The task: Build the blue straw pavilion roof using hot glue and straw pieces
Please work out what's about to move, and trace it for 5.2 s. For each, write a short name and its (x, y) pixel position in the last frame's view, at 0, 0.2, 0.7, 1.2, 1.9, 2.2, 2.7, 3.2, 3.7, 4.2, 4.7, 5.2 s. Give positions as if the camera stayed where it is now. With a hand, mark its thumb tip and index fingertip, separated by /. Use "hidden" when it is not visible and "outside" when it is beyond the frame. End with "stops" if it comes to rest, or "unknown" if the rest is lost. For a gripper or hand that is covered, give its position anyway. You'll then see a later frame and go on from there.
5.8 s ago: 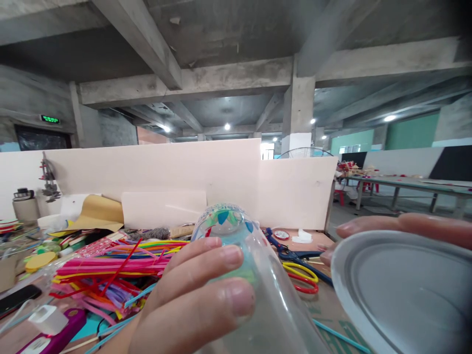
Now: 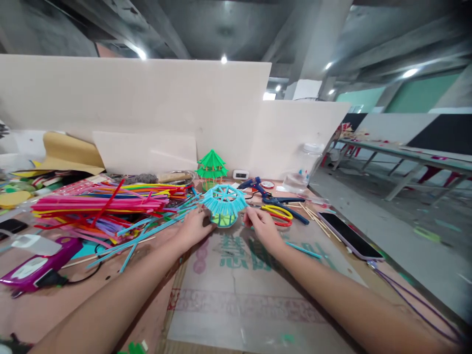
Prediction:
blue straw pavilion: (224, 205) (224, 207) (219, 211) (222, 210) (224, 208) (227, 206) (225, 205) (220, 207) (226, 212) stops
left hand: (216, 224)/(213, 219) (212, 222)/(210, 223) (204, 220)/(210, 218) (206, 218)/(211, 215) (209, 216)/(208, 221) (209, 216)/(210, 219) (209, 217)/(210, 219) (209, 214)/(205, 219) (211, 220)/(211, 226) (212, 209)/(217, 206) (218, 219)/(214, 220) (222, 224)/(217, 227)
right hand: (246, 208)/(245, 224) (245, 211)/(243, 225) (238, 224)/(239, 229) (239, 219)/(237, 232) (243, 216)/(234, 232) (242, 218)/(234, 231) (241, 217)/(235, 227) (235, 225)/(238, 220) (236, 225)/(233, 228) (235, 228)/(231, 230) (233, 229)/(230, 232) (237, 230)/(231, 231)

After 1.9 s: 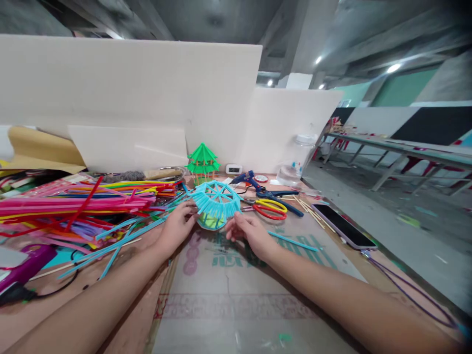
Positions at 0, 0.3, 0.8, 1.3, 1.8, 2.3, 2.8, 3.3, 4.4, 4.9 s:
left hand: (199, 213)/(199, 218) (199, 213)/(200, 217) (199, 214)/(200, 216) (199, 211)/(196, 216) (202, 218)/(202, 223) (200, 205)/(206, 202) (208, 216)/(204, 217) (211, 221)/(207, 224) (203, 219)/(205, 212) (207, 221)/(207, 219)
right hand: (234, 211)/(226, 229) (234, 214)/(226, 228) (232, 213)/(227, 224) (226, 221)/(229, 216) (228, 221)/(225, 224) (227, 224)/(223, 226) (225, 225)/(222, 229) (229, 226)/(223, 228) (235, 209)/(239, 218) (227, 215)/(226, 219)

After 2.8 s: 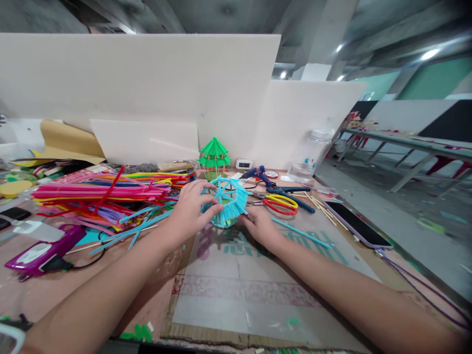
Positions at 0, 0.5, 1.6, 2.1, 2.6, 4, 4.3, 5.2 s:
blue straw pavilion: (227, 202) (229, 201) (236, 194) (231, 194) (223, 196) (234, 195) stops
translucent plastic sheet: (267, 270) (267, 270) (267, 270) (267, 270) (267, 270) (270, 262) (284, 257) (285, 258)
left hand: (222, 206)/(218, 207) (226, 210)/(221, 214) (216, 210)/(217, 203) (219, 212)/(219, 210) (210, 207)/(208, 211) (208, 189)/(207, 183) (202, 182)/(205, 181) unknown
right hand: (237, 216)/(234, 220) (241, 218)/(235, 219) (247, 202)/(250, 210) (239, 206)/(238, 211) (252, 199)/(253, 210) (255, 223)/(256, 224) (264, 219)/(264, 219) (266, 218)/(264, 220)

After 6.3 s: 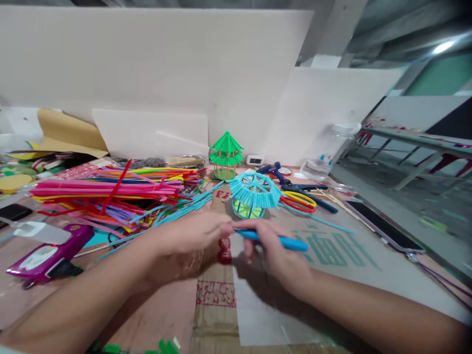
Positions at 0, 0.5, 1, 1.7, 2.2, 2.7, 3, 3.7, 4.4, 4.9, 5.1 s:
blue marker pen: (271, 240) (232, 228) (228, 231) (230, 231) (234, 227) (229, 237) (227, 238) (230, 235) (236, 232) (262, 204) (255, 203)
left hand: (228, 222)/(224, 240) (208, 224)/(205, 223) (209, 224)/(202, 222) (209, 224)/(203, 223) (209, 224)/(203, 222) (208, 225)/(203, 222) (208, 224)/(203, 222) (208, 225)/(203, 222) (208, 218)/(206, 217) (212, 203)/(217, 178) (217, 209)/(221, 182)
right hand: (264, 224)/(242, 228) (214, 226)/(224, 228) (213, 229)/(221, 232) (215, 227)/(223, 232) (217, 223)/(226, 229) (209, 235)/(219, 236) (208, 238)/(219, 239) (213, 233)/(222, 237) (215, 228)/(222, 231) (243, 197)/(251, 201) (239, 199)/(246, 202)

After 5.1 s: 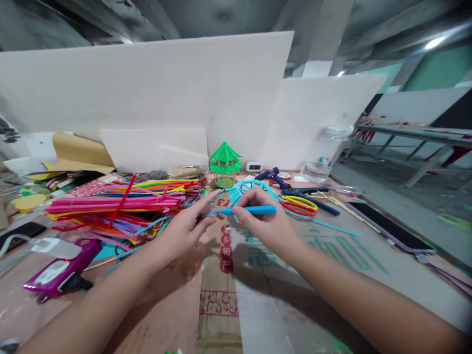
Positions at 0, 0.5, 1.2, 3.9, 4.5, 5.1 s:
blue straw pavilion: (252, 189) (252, 189) (252, 189) (236, 192) stops
blue marker pen: (249, 210) (231, 232) (234, 242) hidden hidden hidden
left hand: (216, 217)/(219, 191) (213, 230)/(215, 234) (218, 216)/(218, 225) (233, 206)/(224, 205) (231, 206)/(223, 203) (240, 222)/(235, 217)
right hand: (233, 207)/(241, 210) (225, 231)/(214, 234) (226, 234)/(206, 249) (328, 203)/(329, 198) (335, 208)/(336, 201) (320, 198)/(312, 203)

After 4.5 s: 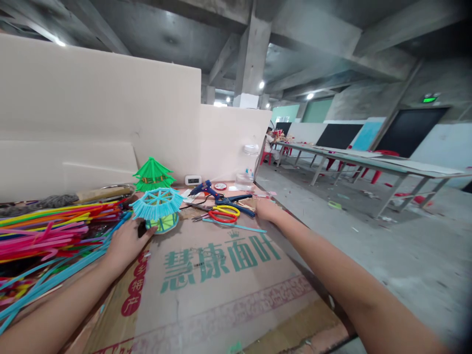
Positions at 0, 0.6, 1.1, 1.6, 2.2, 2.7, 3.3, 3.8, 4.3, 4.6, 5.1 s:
bunch of short wooden sticks: hidden (224, 214) (182, 235) (183, 235) (182, 234) (181, 234) (183, 235) (186, 237) stops
left hand: (154, 226)/(149, 224) (152, 244)/(152, 239) (182, 226)/(189, 233) (185, 232)/(190, 231) unknown
right hand: (251, 211)/(252, 205) (220, 207)/(218, 212) (178, 241)/(180, 248) (180, 235)/(183, 247) (194, 238)/(194, 240) unknown

